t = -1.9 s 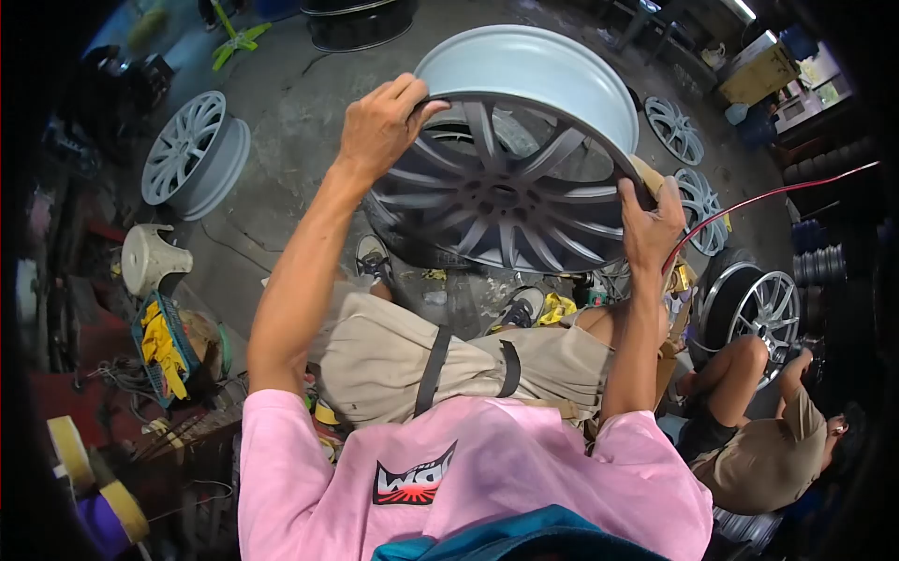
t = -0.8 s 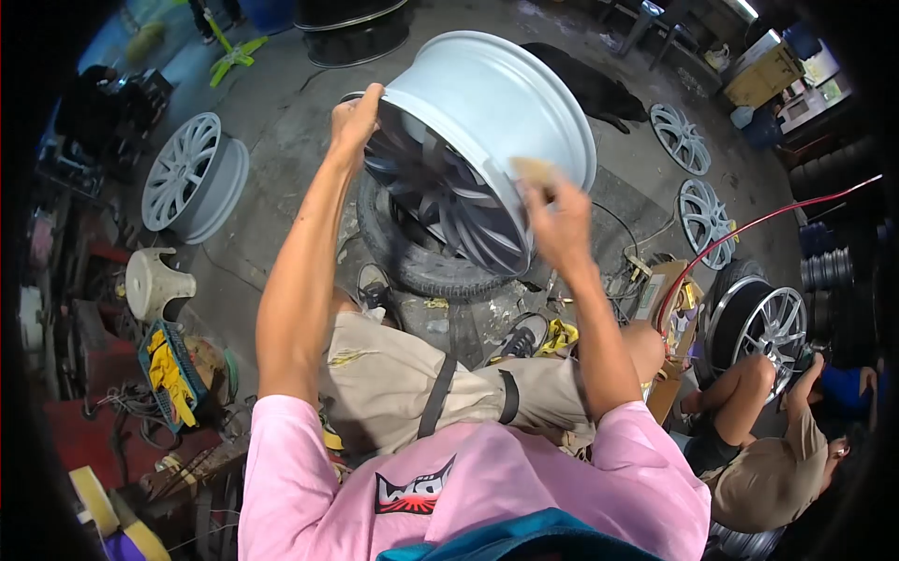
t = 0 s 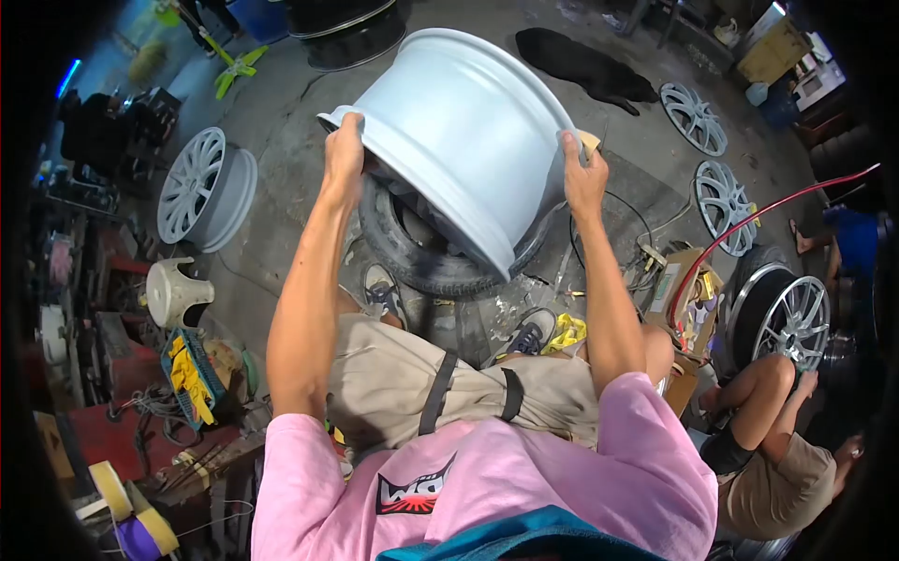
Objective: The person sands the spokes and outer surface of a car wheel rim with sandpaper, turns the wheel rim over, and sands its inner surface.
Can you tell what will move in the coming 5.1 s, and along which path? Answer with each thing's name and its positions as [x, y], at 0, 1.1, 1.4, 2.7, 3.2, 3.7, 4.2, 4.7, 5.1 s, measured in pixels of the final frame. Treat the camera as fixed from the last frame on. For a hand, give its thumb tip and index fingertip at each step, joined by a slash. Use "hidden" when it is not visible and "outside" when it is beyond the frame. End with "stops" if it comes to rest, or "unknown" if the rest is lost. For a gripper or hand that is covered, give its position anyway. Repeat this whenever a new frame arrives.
grey alloy wheel rim: [457, 147] [404, 158] [433, 163] hidden hidden [422, 190] [435, 171] [431, 150] [431, 150]
small tan sandpaper piece: [587, 142] [421, 290] [449, 290] hidden [457, 327] stops
left hand: [360, 110]/[377, 126] [333, 96]/[330, 116] [388, 82]/[361, 95] unknown
right hand: [566, 136]/[567, 137] [392, 295]/[406, 284] [411, 289]/[424, 274] unknown

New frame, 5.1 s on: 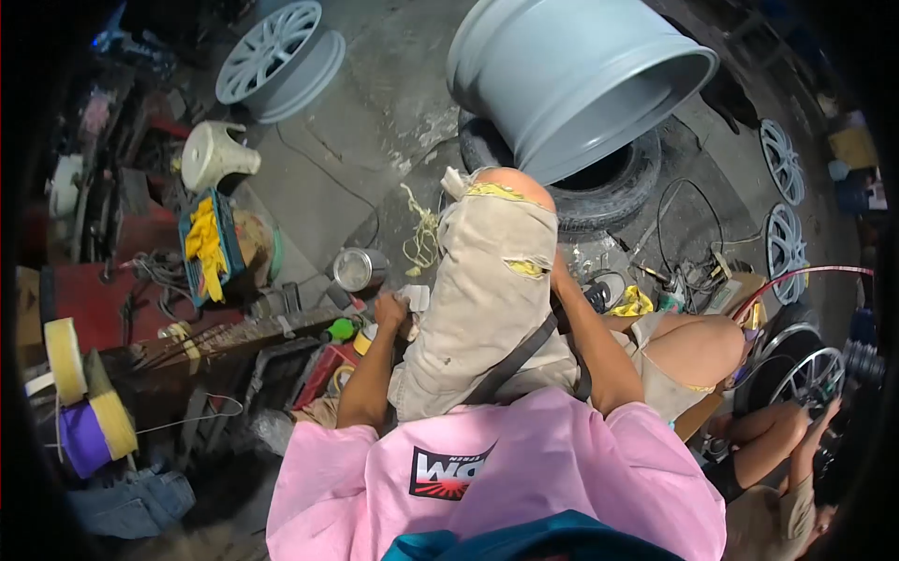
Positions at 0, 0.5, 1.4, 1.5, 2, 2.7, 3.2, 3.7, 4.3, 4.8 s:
grey alloy wheel rim: [576, 81] [576, 81] [576, 63] [561, 61] [541, 60] [545, 61] [548, 59] [551, 57] stops
white and yellow sandpaper pad: [414, 297] [458, 136] [582, 94] [566, 51] [605, 88] [612, 75] [616, 66] outside [492, 82] [570, 113]
left hand: [407, 300]/[397, 300] [411, 118]/[412, 129] [665, 45]/[666, 22] [623, 6]/outside outside outside outside outside outside outside
right hand: [527, 245]/[526, 237] [579, 212]/[611, 156] [597, 86]/[570, 74] [572, 49]/[542, 54] [603, 100]/[599, 88] outside [622, 87]/[614, 69] [550, 10]/[541, 10] [504, 103]/[495, 92] [576, 124]/[566, 107]

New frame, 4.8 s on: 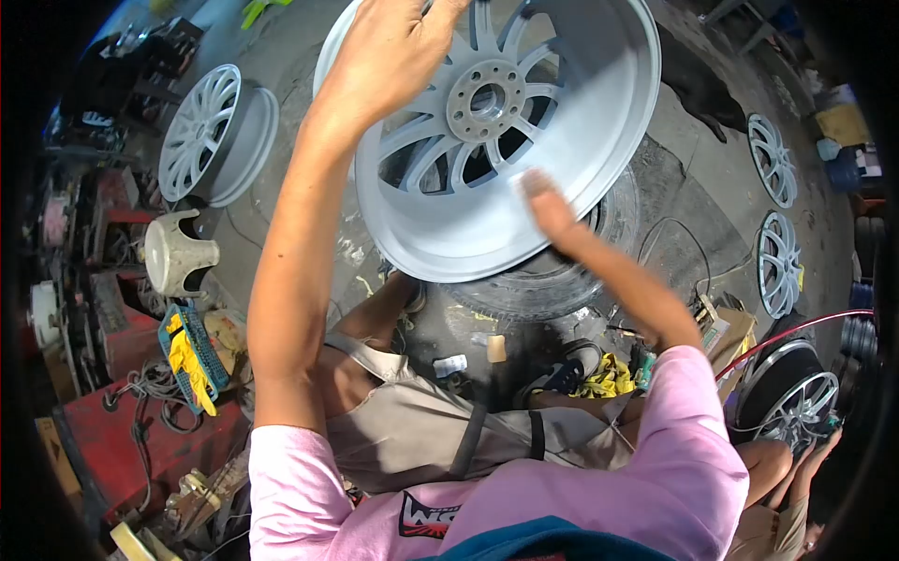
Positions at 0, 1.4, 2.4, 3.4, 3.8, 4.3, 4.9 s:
grey alloy wheel rim: [492, 119] [494, 130] [500, 122] [537, 133] [523, 128] [519, 125] [514, 138]
white and yellow sandpaper pad: [525, 182] [514, 184] [552, 223] [535, 14] [645, 35] [532, 237] [516, 255]
left hand: outside outside outside outside [479, 30]/outside [451, 23]/outside [478, 13]/outside
right hand: [534, 198]/[520, 175] [523, 196]/[510, 184] [545, 245]/[544, 221] [545, 20]/[527, 24] [671, 69]/[669, 34] [537, 253]/[531, 223] [525, 273]/[517, 252]

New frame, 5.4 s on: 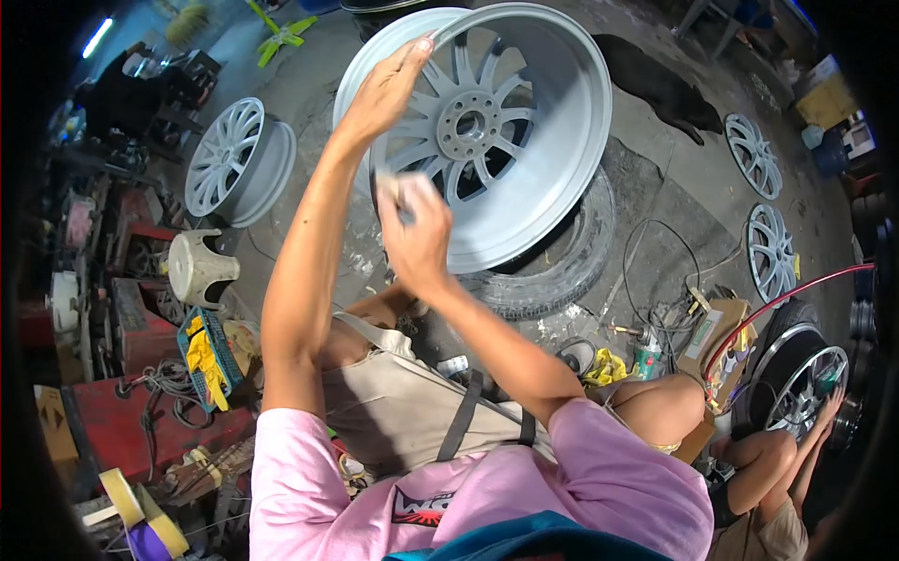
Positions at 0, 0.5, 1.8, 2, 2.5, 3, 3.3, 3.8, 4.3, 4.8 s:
grey alloy wheel rim: [475, 136] [475, 135] [486, 119] [495, 121] [484, 120] [493, 127] [493, 126] [501, 126] stops
white and yellow sandpaper pad: [398, 187] [416, 251] [610, 75] [432, 80] [602, 143] [605, 193] [613, 176] [608, 157] [616, 121] [506, 27]
left hand: [428, 45]/[432, 35] [419, 36]/[430, 31] [435, 45]/[431, 38] [402, 31]/[425, 41] [422, 47]/[418, 38] [425, 69]/[414, 43] [421, 74]/[412, 46] [428, 76]/[416, 47] [434, 81]/[431, 46] [441, 88]/[433, 54]
right hand: [389, 197]/[388, 188] [416, 257]/[416, 241] [600, 85]/[603, 78] [474, 64]/[461, 47] [598, 142]/[597, 139] [605, 185]/[601, 178] [609, 169]/[609, 163] [599, 151]/[603, 146] [608, 112]/[612, 109] [537, 49]/[521, 26]

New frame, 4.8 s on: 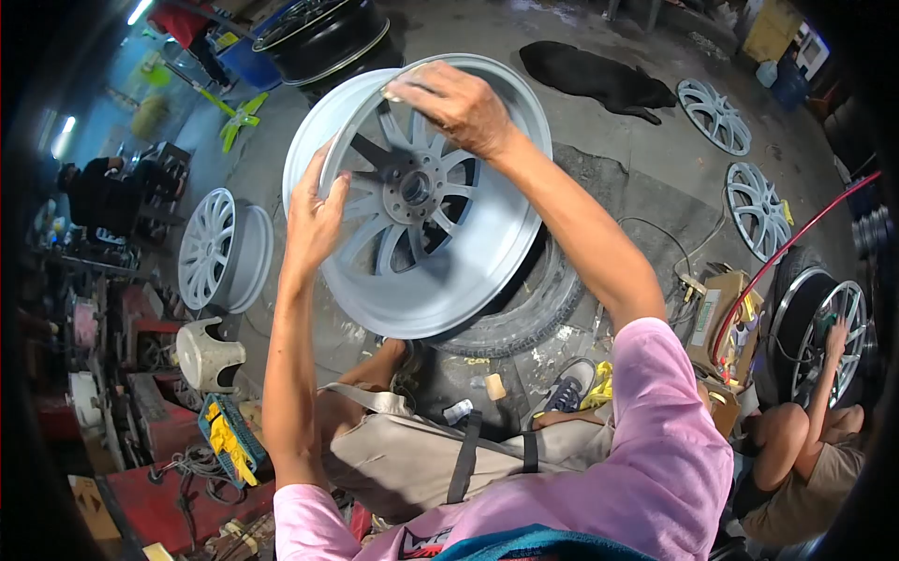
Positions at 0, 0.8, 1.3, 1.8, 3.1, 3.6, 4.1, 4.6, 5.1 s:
grey alloy wheel rim: [420, 194] [418, 198] [411, 207] [407, 206] [405, 212] [405, 208] stops
white and yellow sandpaper pad: [396, 90] [507, 84] [506, 231] [407, 314] [490, 285] [465, 300] [362, 264] [446, 258] [459, 248]
right hand: [434, 100]/[408, 85] [513, 108]/[500, 96] [496, 244]/[490, 240] [404, 315]/[394, 308] [482, 302]/[472, 302] [465, 309]/[446, 302] [367, 288]/[347, 273] [444, 260]/[442, 253] [451, 246]/[444, 239]

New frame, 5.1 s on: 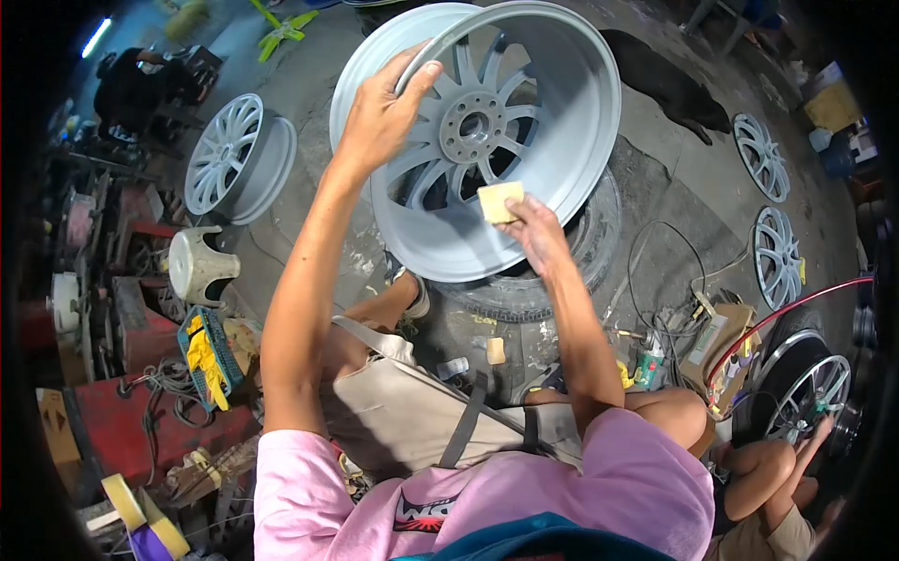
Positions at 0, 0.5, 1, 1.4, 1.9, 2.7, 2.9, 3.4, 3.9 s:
grey alloy wheel rim: [478, 137] [480, 140] [495, 164] [504, 191] [488, 230] stops
white and yellow sandpaper pad: [501, 202] [485, 259] [525, 288] [579, 326] [554, 340] [564, 348] [491, 400] stops
left hand: [438, 68]/[431, 44] [422, 96]/[426, 52] [476, 147]/[487, 94] [542, 215]/[547, 161] [517, 421]/[504, 410] [522, 374]/[495, 359] [480, 358]/[465, 350] [432, 349]/[427, 348] [474, 340]/[463, 337]
right hand: [506, 197]/[498, 188] [487, 272]/[477, 260] [533, 311]/[534, 297] [587, 358]/[588, 347] [568, 402]/[570, 386] [547, 418]/[551, 402] [510, 365]/[515, 356] [490, 351]/[495, 332] [496, 360]/[505, 348]

